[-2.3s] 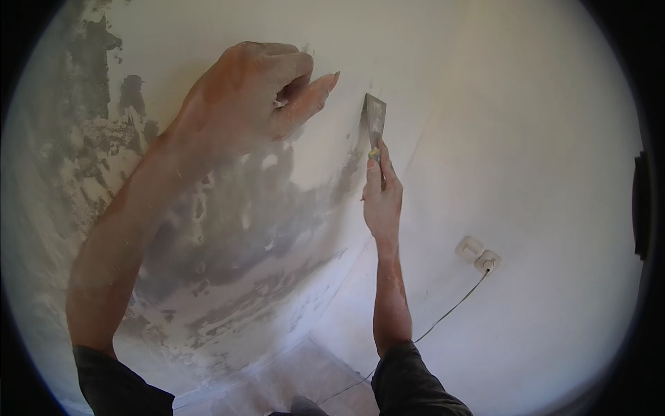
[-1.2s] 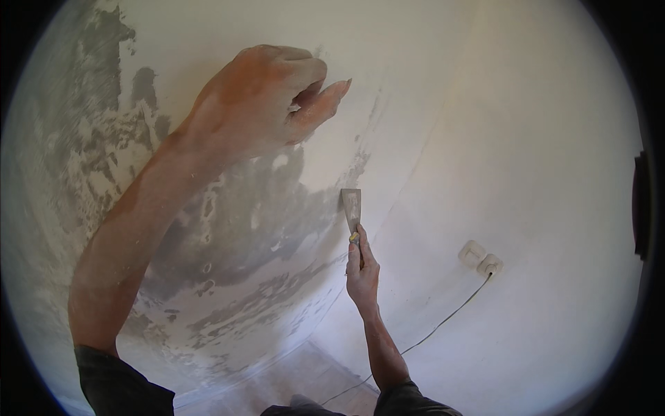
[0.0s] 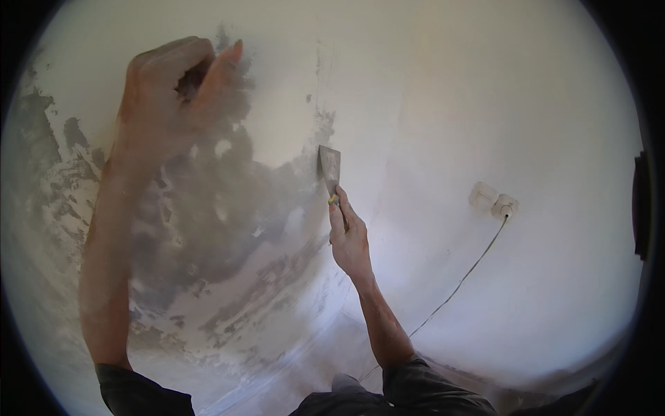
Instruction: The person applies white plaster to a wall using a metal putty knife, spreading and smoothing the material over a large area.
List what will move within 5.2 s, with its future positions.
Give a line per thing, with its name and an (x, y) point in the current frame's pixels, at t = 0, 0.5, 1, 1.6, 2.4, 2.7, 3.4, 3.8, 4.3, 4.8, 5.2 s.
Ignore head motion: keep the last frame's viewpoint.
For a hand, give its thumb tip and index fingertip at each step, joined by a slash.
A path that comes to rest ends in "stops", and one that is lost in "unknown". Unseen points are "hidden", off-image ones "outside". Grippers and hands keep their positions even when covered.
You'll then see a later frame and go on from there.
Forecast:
metal putty knife with black and yellow handle: (331, 185) (343, 149) (326, 188) (308, 226) (298, 256) (308, 249) (322, 224) (312, 241) (352, 284) (310, 304) (352, 204)
left hand: (235, 50)/(192, 79) (227, 49)/(182, 86) (229, 52)/(193, 84) (231, 49)/(185, 90) (213, 64)/(172, 109) (218, 85)/(184, 122) (249, 156)/(220, 170) (249, 155)/(216, 172) (331, 361)/(325, 310) (330, 353)/(300, 332) (328, 216)/(319, 189)
right hand: (334, 208)/(338, 192) (340, 176)/(346, 166) (325, 211)/(332, 195) (308, 248)/(319, 227) (297, 279)/(305, 257) (307, 271)/(312, 251) (321, 245)/(327, 224) (314, 259)/(320, 238) (362, 290)/(343, 291) (316, 303)/(297, 302) (356, 238)/(337, 245)

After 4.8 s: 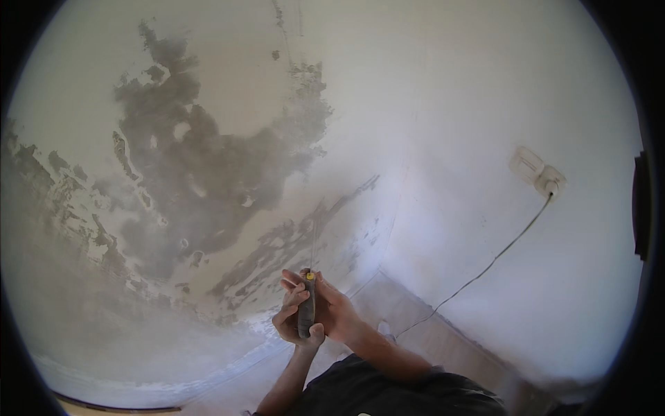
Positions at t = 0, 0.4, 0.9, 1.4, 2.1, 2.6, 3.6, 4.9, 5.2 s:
metal putty knife with black and yellow handle: (310, 277) (309, 183) (372, 62) (357, 68) (342, 97) (355, 39) (354, 62) (365, 218) (368, 238)
left hand: (319, 332)/(296, 305) (247, 209)/(268, 167) outside outside/(377, 2) (366, 18)/(362, 47) (402, 13)/(381, 50) (404, 36)/(388, 67) (283, 237)/(334, 226) (370, 246)/(373, 258)
right hand: (319, 275)/(299, 273) (357, 210)/(338, 216) outside (380, 15)/(328, 11) (359, 40)/(312, 39) (365, 41)/(329, 50) (338, 76)/(323, 76) (398, 242)/(381, 256) (374, 245)/(351, 252)

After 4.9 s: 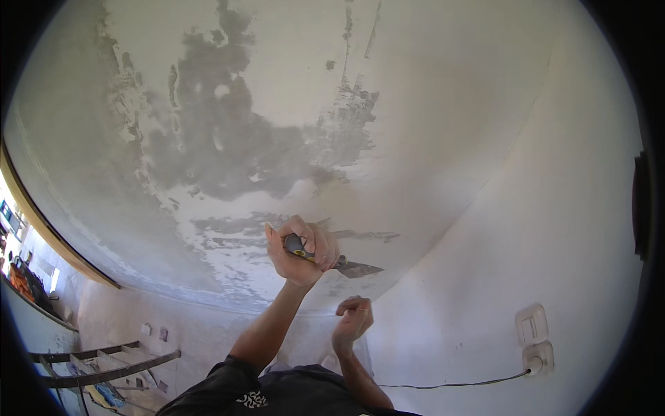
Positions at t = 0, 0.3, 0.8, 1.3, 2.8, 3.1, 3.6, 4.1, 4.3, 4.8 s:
metal putty knife with black and yellow handle: (337, 262) (343, 281) (330, 265) (336, 250) (364, 190) (362, 189) (357, 177) (344, 159) (346, 142) (339, 158)
left hand: (259, 225)/(306, 249) (329, 288)/(326, 299) (311, 320)/(311, 305) (290, 311)/(292, 300) (247, 228)/(204, 190) unknown
right hand: (367, 305)/(346, 304) (349, 290)/(327, 280) (330, 265)/(318, 258) (321, 258)/(347, 248) (342, 203)/(369, 193) (343, 205)/(371, 192) (337, 194)/(367, 179) (336, 173)/(363, 147) (333, 163)/(360, 135) (330, 175)/(352, 146)

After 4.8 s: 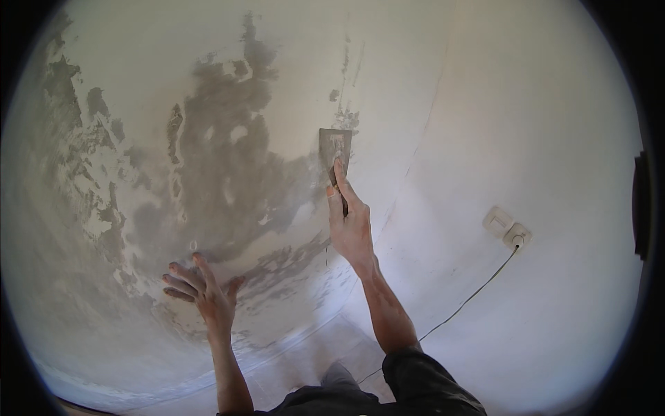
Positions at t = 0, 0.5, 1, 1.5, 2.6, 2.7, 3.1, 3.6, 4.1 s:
metal putty knife with black and yellow handle: (335, 175) (333, 142) (335, 121) (335, 154) (329, 150) (338, 130) (339, 130) (338, 117) (334, 141)
right hand: (333, 191)/(340, 162) (331, 162)/(338, 130) (332, 144)/(340, 119) (332, 170)/(340, 146) (328, 158)/(340, 129) (333, 149)/(345, 122) (337, 153)/(345, 127) (331, 144)/(343, 121) (333, 151)/(343, 127)

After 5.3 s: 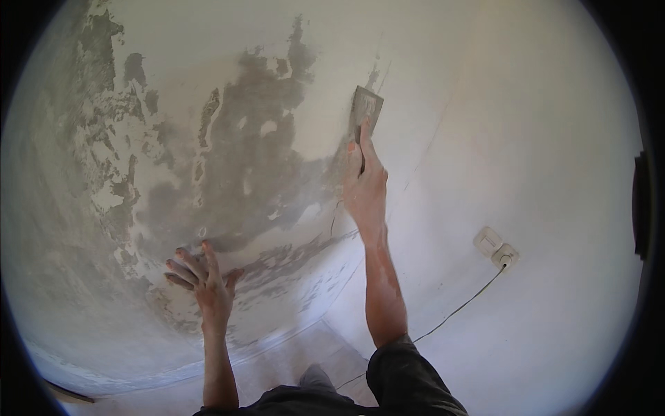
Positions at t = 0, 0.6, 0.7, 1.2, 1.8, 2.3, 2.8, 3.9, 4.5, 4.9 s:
metal putty knife with black and yellow handle: (359, 129) (360, 119) (353, 135) (363, 95) (353, 128) (360, 120) (361, 106) (369, 118) (378, 110) (376, 106)
left hand: (239, 269)/(202, 243) (236, 269)/(199, 243) (239, 269)/(201, 242) (236, 269)/(199, 243) (267, 174)/(262, 114) (262, 50)/outside (210, 84)/(231, 23) (191, 82)/(209, 28) stops
right hand: (356, 147)/(366, 126) (355, 139)/(364, 117) (354, 146)/(363, 125) (358, 122)/(369, 98) (351, 136)/(365, 109) (351, 136)/(363, 111) (356, 128)/(369, 102) (364, 137)/(375, 115) (373, 128)/(381, 109) (370, 121)/(378, 101)

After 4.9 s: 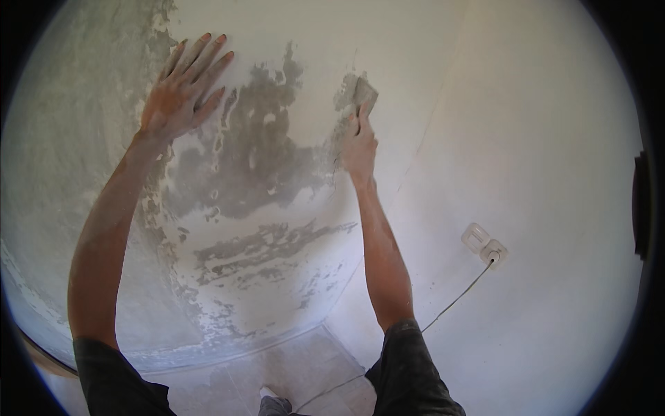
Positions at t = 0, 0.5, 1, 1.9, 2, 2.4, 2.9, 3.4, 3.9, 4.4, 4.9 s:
metal putty knife with black and yellow handle: (361, 109) (347, 121) (344, 123) (355, 129) (357, 125) (342, 143) (358, 130) (336, 140) (347, 143) (342, 141) (343, 138)
right hand: (354, 121)/(363, 106) (347, 124)/(357, 113) (347, 125)/(357, 114) (341, 138)/(348, 130) (349, 133)/(357, 124) (331, 149)/(348, 137) (343, 136)/(352, 130) (324, 144)/(339, 135) (341, 146)/(348, 136) stops

